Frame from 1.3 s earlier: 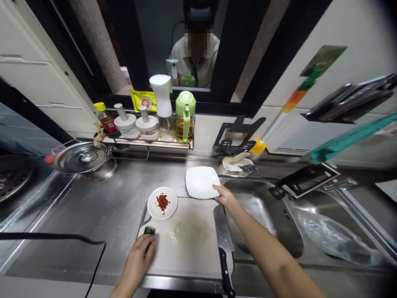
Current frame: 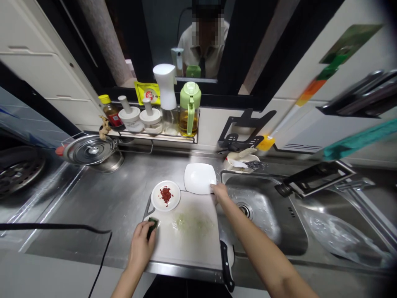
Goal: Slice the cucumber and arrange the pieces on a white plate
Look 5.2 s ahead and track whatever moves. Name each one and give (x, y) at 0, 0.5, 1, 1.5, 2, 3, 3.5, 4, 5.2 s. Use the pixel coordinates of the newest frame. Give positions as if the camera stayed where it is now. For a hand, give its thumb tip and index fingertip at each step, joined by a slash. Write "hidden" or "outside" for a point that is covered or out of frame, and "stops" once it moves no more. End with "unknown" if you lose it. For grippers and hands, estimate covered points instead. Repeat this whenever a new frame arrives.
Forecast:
black-handled kitchen knife: (223, 238) (223, 232) (213, 228) (209, 228) (208, 224) (206, 241) (206, 240) (205, 238) (202, 229)
dark green cucumber piece: (151, 227) (151, 226) (191, 231) (196, 228) (195, 228) (193, 228) stops
left hand: (153, 229)/(154, 223) (155, 227)/(149, 219) (196, 234)/(194, 225) (198, 230)/(200, 219) (197, 231)/(198, 221) stops
right hand: (211, 181)/(213, 180) (221, 250)/(225, 241) (222, 255)/(217, 238) (219, 254)/(214, 240) (218, 242)/(212, 232) (231, 272)/(214, 251) (230, 270)/(214, 253) (227, 263)/(213, 250) (218, 250)/(209, 241)

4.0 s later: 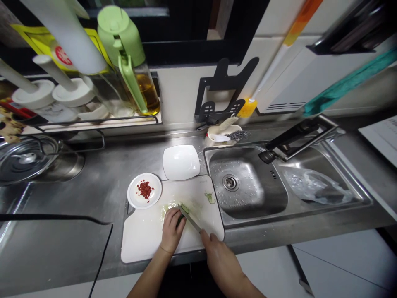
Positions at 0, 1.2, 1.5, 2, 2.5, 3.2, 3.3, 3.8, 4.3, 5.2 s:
black-handled kitchen knife: (194, 223) (189, 215) (188, 213) (186, 210) (185, 208) (195, 225) (195, 225) (196, 225) (193, 221) (187, 211)
right hand: (216, 245)/(202, 233) (207, 234)/(197, 225) (205, 230)/(196, 224) (201, 225)/(194, 218) (200, 222)/(193, 216) (220, 248)/(206, 235) (220, 249)/(205, 234) (219, 247)/(205, 234) (215, 241)/(202, 230) (204, 228)/(195, 222)

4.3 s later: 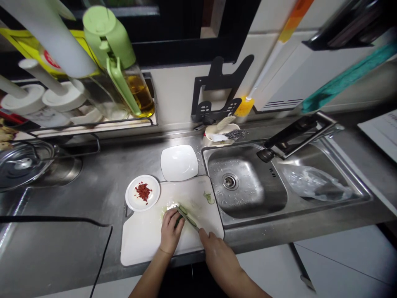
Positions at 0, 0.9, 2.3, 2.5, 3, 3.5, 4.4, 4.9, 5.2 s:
black-handled kitchen knife: (192, 222) (186, 212) (195, 227) (195, 227) (194, 225) (190, 219) (184, 210) (189, 210) (196, 210)
right hand: (214, 243)/(201, 231) (202, 230)/(194, 223) (220, 252)/(206, 239) (219, 251)/(205, 239) (216, 245)/(203, 233) (209, 238)/(199, 229) (199, 227)/(192, 218) (205, 230)/(196, 217) (212, 232)/(203, 219)

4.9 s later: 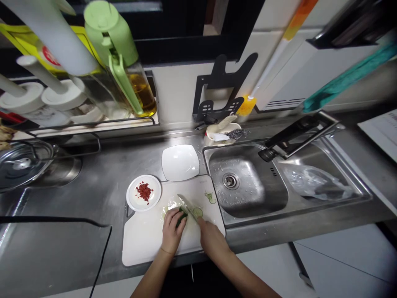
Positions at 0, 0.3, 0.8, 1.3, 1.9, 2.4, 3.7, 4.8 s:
black-handled kitchen knife: (190, 209) (197, 210) (195, 225) (195, 225) (193, 221) (189, 214) (195, 209) (195, 226)
right hand: (207, 230)/(198, 217) (214, 232)/(205, 219) (221, 247)/(206, 235) (220, 247)/(207, 236) (214, 241)/(202, 230) (207, 233)/(198, 224) (212, 231)/(202, 218) (221, 251)/(207, 236)

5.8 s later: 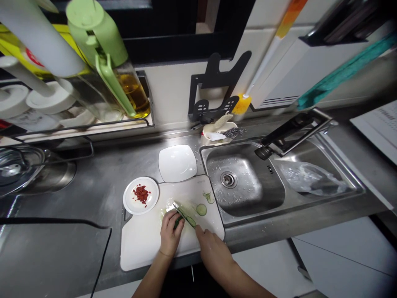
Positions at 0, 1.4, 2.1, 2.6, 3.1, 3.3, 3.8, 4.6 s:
black-handled kitchen knife: (188, 219) (188, 215) (217, 228) (219, 230) (210, 236) (202, 229) (193, 225) (192, 230)
left hand: (180, 220)/(180, 215) (180, 220)/(179, 213) (202, 209)/(197, 210) (210, 208)/(202, 200) (178, 215)/(176, 211) (181, 223)/(180, 215) (178, 223)/(179, 216) (179, 225)/(179, 219)
right hand: (207, 238)/(198, 228) (210, 233)/(201, 226) (222, 231)/(213, 224) (225, 233)/(216, 227) (225, 250)/(215, 244) (216, 246)/(206, 235) (212, 247)/(201, 237) (219, 254)/(203, 238)

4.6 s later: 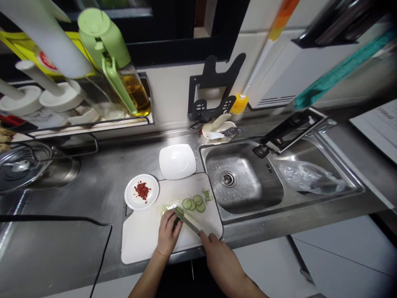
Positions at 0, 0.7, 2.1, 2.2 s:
black-handled kitchen knife: (191, 225) (191, 224) (185, 217) (184, 215)
right hand: (217, 248)/(201, 232) (216, 245)/(201, 233) (204, 233)/(195, 227) (203, 231)/(194, 226)

